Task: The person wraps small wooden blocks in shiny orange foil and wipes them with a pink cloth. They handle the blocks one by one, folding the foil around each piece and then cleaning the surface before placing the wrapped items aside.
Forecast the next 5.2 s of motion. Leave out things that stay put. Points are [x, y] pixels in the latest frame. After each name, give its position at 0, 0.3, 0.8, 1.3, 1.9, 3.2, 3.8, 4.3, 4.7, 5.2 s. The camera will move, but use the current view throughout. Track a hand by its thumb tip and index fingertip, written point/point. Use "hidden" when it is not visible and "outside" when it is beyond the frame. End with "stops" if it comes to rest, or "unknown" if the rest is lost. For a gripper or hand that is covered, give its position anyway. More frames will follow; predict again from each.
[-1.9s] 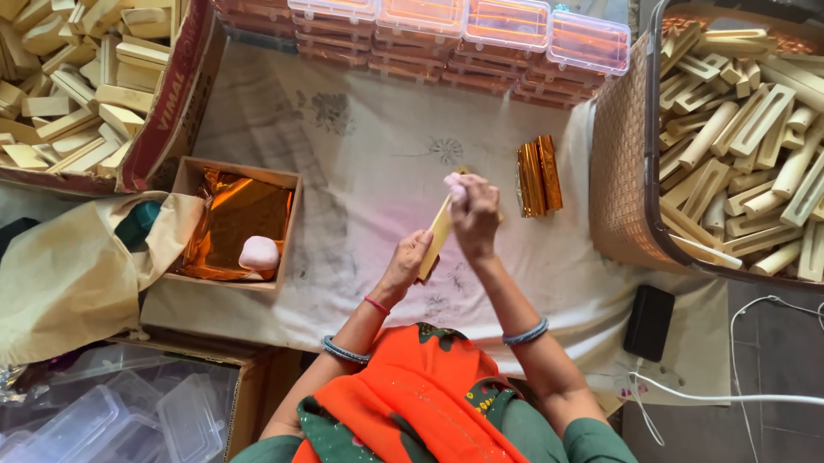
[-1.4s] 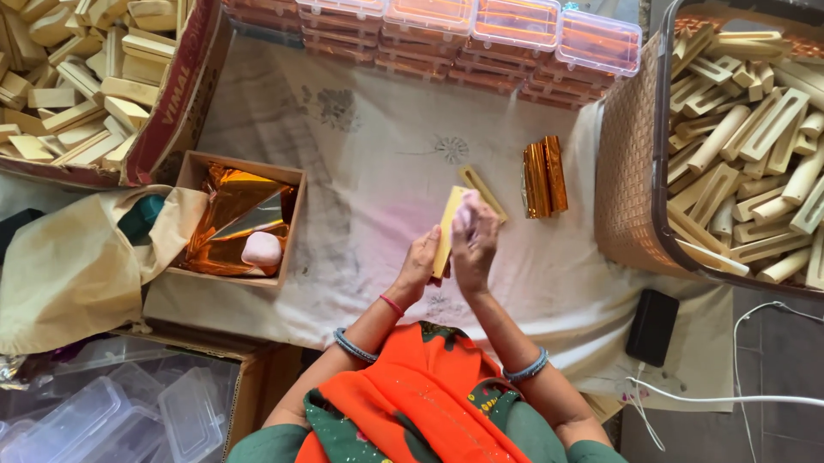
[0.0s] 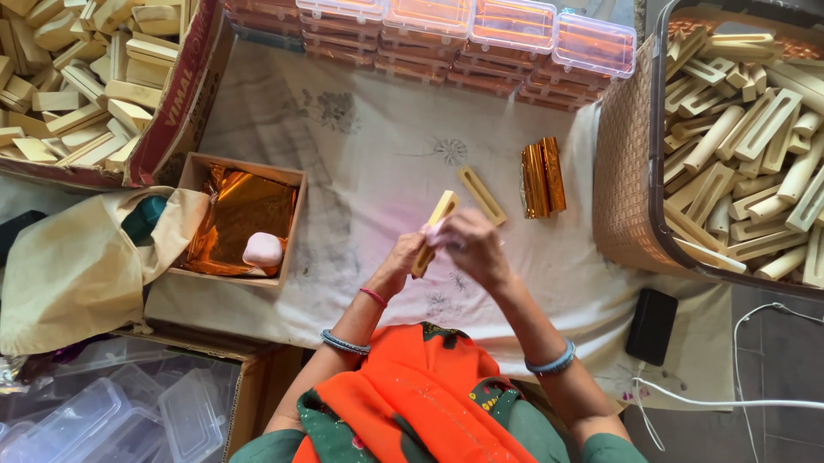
slotted wooden block: [434, 234] [436, 237] [431, 233] [420, 225] [434, 233] [427, 234] [422, 229] [432, 234] [411, 218] [421, 217]
pink cloth: [440, 233] [457, 212] [456, 219] [427, 245] [460, 207] [454, 213] [433, 245] [456, 223] [420, 265] [419, 253]
left hand: [426, 226]/[440, 245] [426, 225]/[435, 247] [421, 222]/[435, 242] [398, 212]/[423, 231] [428, 225]/[440, 237] [426, 226]/[437, 237] [399, 213]/[430, 226] [430, 227]/[444, 243] [400, 211]/[420, 217] [401, 213]/[426, 224]
right hand: [442, 240]/[442, 234] [458, 216]/[451, 216] [455, 226]/[442, 222] [428, 265]/[424, 247] [460, 213]/[461, 204] [441, 227]/[445, 217] [438, 262]/[434, 239] [459, 203]/[452, 196] [410, 275]/[418, 253] [416, 273]/[413, 252]

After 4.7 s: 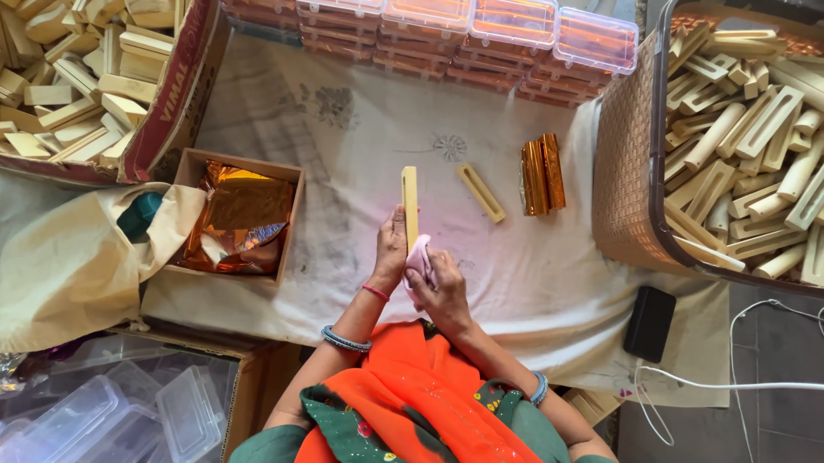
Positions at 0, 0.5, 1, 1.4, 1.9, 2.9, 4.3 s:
slotted wooden block: [411, 213] [421, 212] [430, 230] [406, 208] [400, 209] [389, 209] [389, 209]
slotted wooden block: [482, 193] [482, 193] [482, 193] [482, 193] [487, 195] [427, 229] [429, 232]
pink cloth: [420, 261] [419, 249] [449, 201] [443, 253] [500, 216] [429, 245] [443, 210]
left hand: [400, 207]/[420, 213] [400, 209]/[426, 220] [424, 218]/[438, 238] [404, 211]/[399, 217] [407, 225]/[394, 203] [417, 225]/[426, 243] [404, 220]/[428, 241]
right hand: [409, 271]/[418, 249] [416, 269]/[413, 248] [447, 194]/[447, 186] [440, 257]/[443, 245] [491, 224]/[504, 199] [427, 254]/[421, 242] [434, 231]/[437, 213]

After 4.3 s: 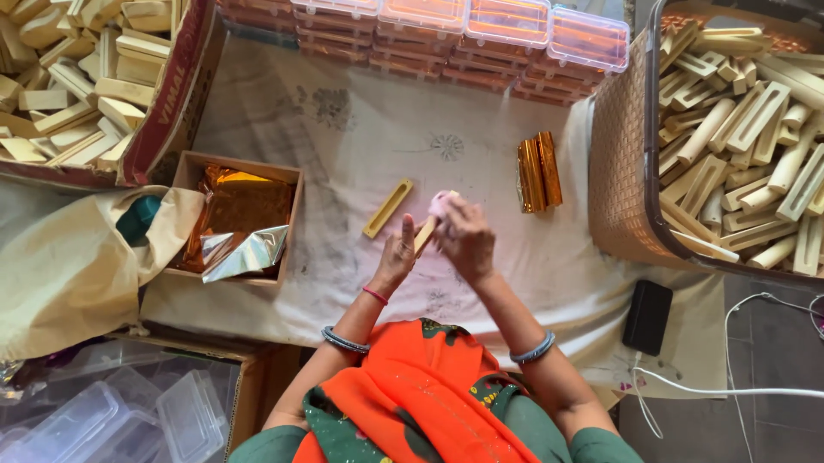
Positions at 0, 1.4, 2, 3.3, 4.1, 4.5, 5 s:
slotted wooden block: [430, 226] [440, 221] [432, 221] [418, 209] [431, 221] [425, 217] [418, 219]
pink cloth: [443, 206] [448, 237] [466, 192] [437, 274] [441, 218] [434, 245] [454, 267]
left hand: [404, 216]/[428, 237] [430, 220]/[442, 232] [422, 216]/[434, 215] [407, 204]/[417, 211] [420, 214]/[437, 229] [413, 211]/[431, 218] [403, 200]/[412, 199]
right hand: [434, 226]/[438, 209] [447, 229]/[447, 230] [469, 206]/[456, 195] [435, 272]/[423, 261] [436, 215]/[442, 199] [428, 262]/[429, 238] [460, 249]/[462, 246]

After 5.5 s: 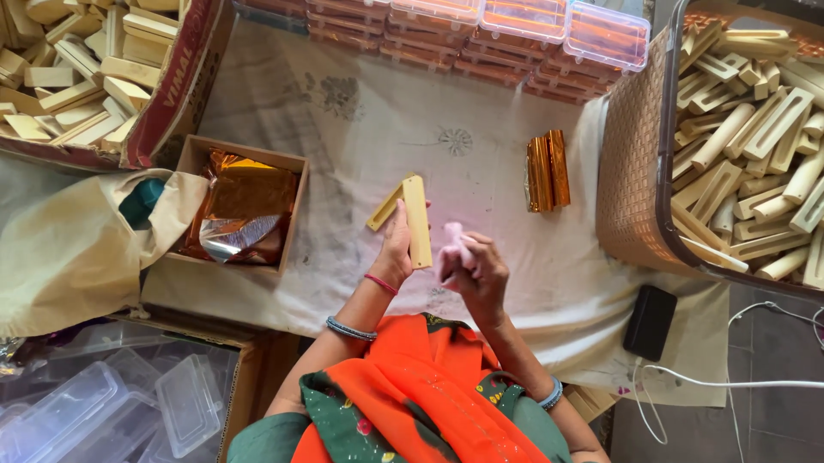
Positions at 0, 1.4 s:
slotted wooden block: [417, 223] [464, 231]
pink cloth: [453, 253] [500, 211]
left hand: [397, 198]/[424, 203] [455, 258]/[457, 255]
right hand: [455, 264]/[461, 241] [505, 193]/[496, 190]

